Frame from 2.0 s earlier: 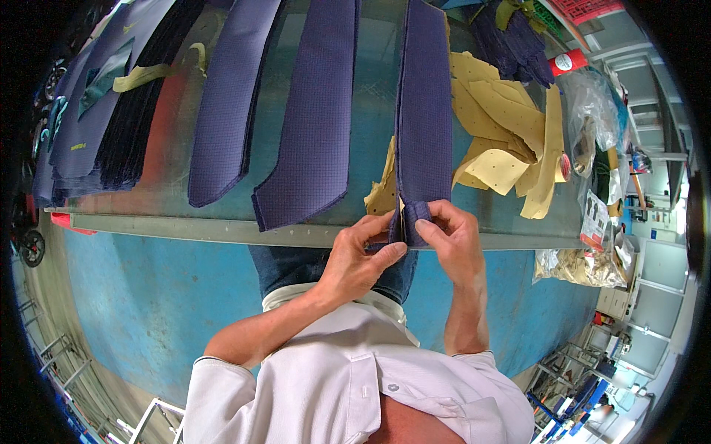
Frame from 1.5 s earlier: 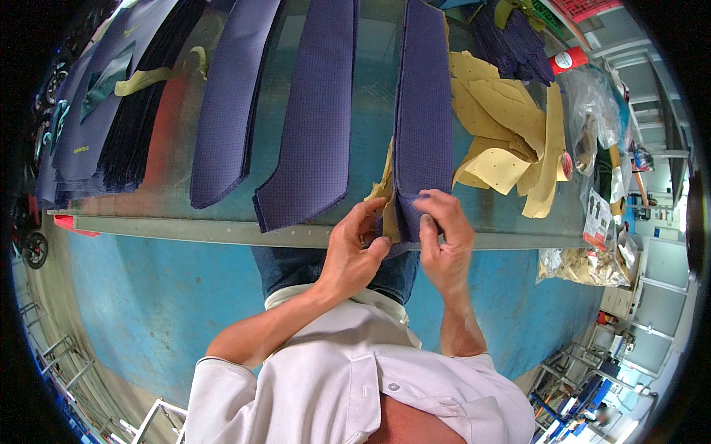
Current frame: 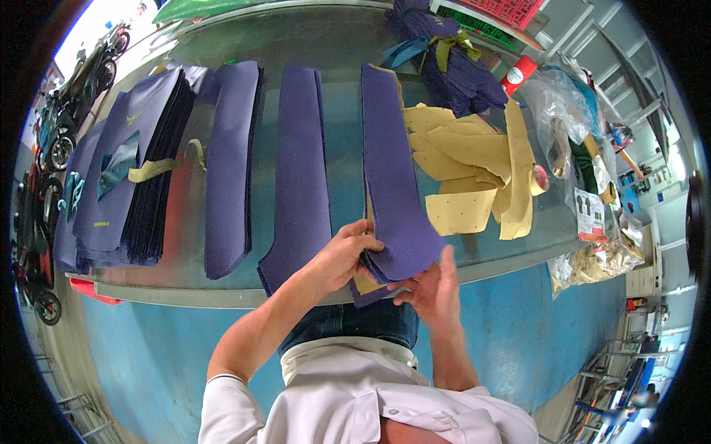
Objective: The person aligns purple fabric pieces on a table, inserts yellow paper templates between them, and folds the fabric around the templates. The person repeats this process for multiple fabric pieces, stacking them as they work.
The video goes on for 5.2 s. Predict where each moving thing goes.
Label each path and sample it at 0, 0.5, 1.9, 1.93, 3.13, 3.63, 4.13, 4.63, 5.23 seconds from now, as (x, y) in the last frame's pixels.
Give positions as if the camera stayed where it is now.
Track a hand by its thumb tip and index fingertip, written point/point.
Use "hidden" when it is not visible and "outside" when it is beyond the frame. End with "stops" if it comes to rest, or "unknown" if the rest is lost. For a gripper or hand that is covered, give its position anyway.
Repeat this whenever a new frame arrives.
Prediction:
purple fabric bundle: (391, 166) (395, 193) (304, 169) (304, 170) (306, 181) stops
yellow paper template: (368, 211) (368, 211) (368, 211) (368, 211) (388, 186) (383, 184) (377, 200) (515, 146) (498, 145)
purple fabric bundle: hidden hidden (390, 284) (390, 284) (390, 284) (390, 284) (390, 284) (390, 284) (388, 194)
left hand: (380, 244)/(388, 233) (387, 155)/(392, 155) (292, 110)/(288, 99) (292, 108)/(288, 98) (353, 275)/(340, 266) (338, 242)/(338, 251) (362, 331)/(363, 323) (347, 292)/(344, 282) (349, 303)/(347, 284)
right hand: (447, 251)/(409, 250) (401, 304)/(402, 283) (305, 264)/(298, 260) (305, 266)/(297, 263) (379, 289)/(387, 271) (406, 266)/(420, 251) (422, 207)/(415, 188) (541, 136)/(542, 137) (369, 313)/(375, 271)

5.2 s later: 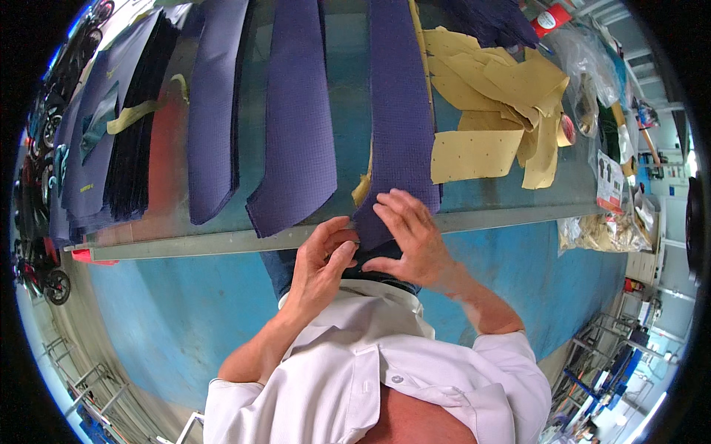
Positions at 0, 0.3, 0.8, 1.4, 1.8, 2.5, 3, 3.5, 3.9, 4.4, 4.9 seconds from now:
purple fabric bundle: (401, 117) (389, 109) (393, 104) (401, 104) (399, 147) (318, 65) (292, 79) (292, 96) (297, 107) stops
yellow paper template: (362, 189) (362, 189) (362, 189) (362, 189) (362, 189) (362, 189) (362, 189) (362, 189) (362, 189) (362, 189) (410, 111)
left hand: (351, 245)/(349, 222) (369, 245)/(367, 216) (376, 196)/(385, 197) (374, 193)/(374, 189) (385, 89)/(391, 93) outside (283, 23)/(284, 20) (287, 35)/(281, 30) (291, 39)/(269, 24) (354, 194)/(343, 178) (356, 183)/(344, 183)
right hand: (373, 256)/(382, 208) (389, 229)/(395, 211) (383, 235)/(396, 213) (419, 196)/(406, 188) (408, 264)/(405, 239) (349, 207)/(351, 188) (300, 196)/(297, 189) (298, 203)/(294, 194) (306, 243)/(303, 228) (421, 212)/(420, 203) (417, 214)/(415, 206)

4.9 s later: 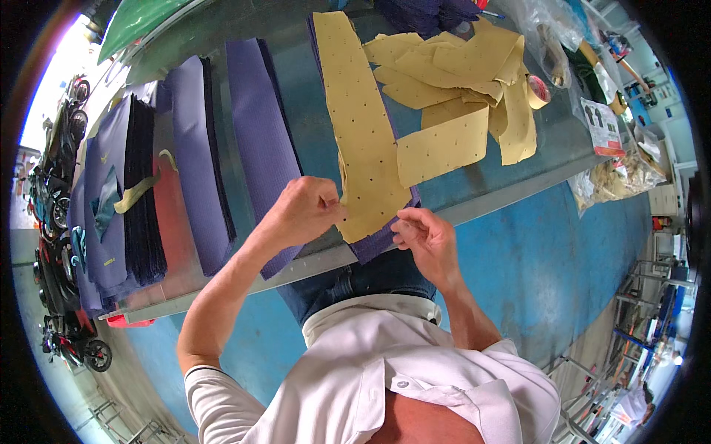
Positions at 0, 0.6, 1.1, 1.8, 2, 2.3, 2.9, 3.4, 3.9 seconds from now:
yellow paper template: (362, 131) (340, 146) (484, 27) (502, 59) stops
purple fabric bundle: (375, 244) (375, 244) (375, 244) (375, 244) (340, 140) (333, 135) (319, 137) stops
left hand: (336, 209)/(327, 212) (350, 260)/(347, 257) (345, 248)/(346, 244) (333, 262)/(338, 245) (340, 253)/(339, 236) (367, 256)/(349, 229) (375, 255)/(369, 222) (376, 260)/(362, 224) (383, 261)/(358, 221)
right hand: (400, 223)/(399, 216) (379, 157)/(372, 133) (528, 58)/(529, 54) (374, 252)/(373, 212) (368, 263)/(372, 218) (372, 260)/(376, 217) (379, 235)/(383, 221) (390, 224)/(396, 227) (387, 220)/(388, 220)

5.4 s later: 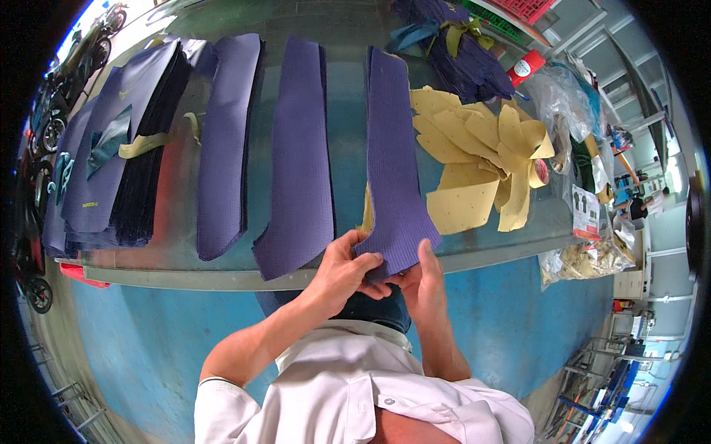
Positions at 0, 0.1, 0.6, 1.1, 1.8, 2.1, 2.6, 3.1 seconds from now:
purple fabric bundle: (392, 164) (393, 164) (405, 202) (406, 205) (306, 142) (299, 153) (301, 155) (294, 167)
left hand: (381, 254)/(379, 243) (380, 254)/(376, 248) (387, 138)/(392, 144) (415, 85)/(421, 90) (291, 55)/(291, 54) (292, 77)/(288, 79) (290, 87)/(281, 86) (325, 105)/(310, 80)
right hand: (419, 244)/(400, 239) (404, 249)/(394, 242) (417, 305)/(415, 283) (413, 317)/(413, 296) (307, 247)/(309, 244) (301, 247)/(301, 242) (296, 244)/(291, 242) (374, 277)/(383, 259)

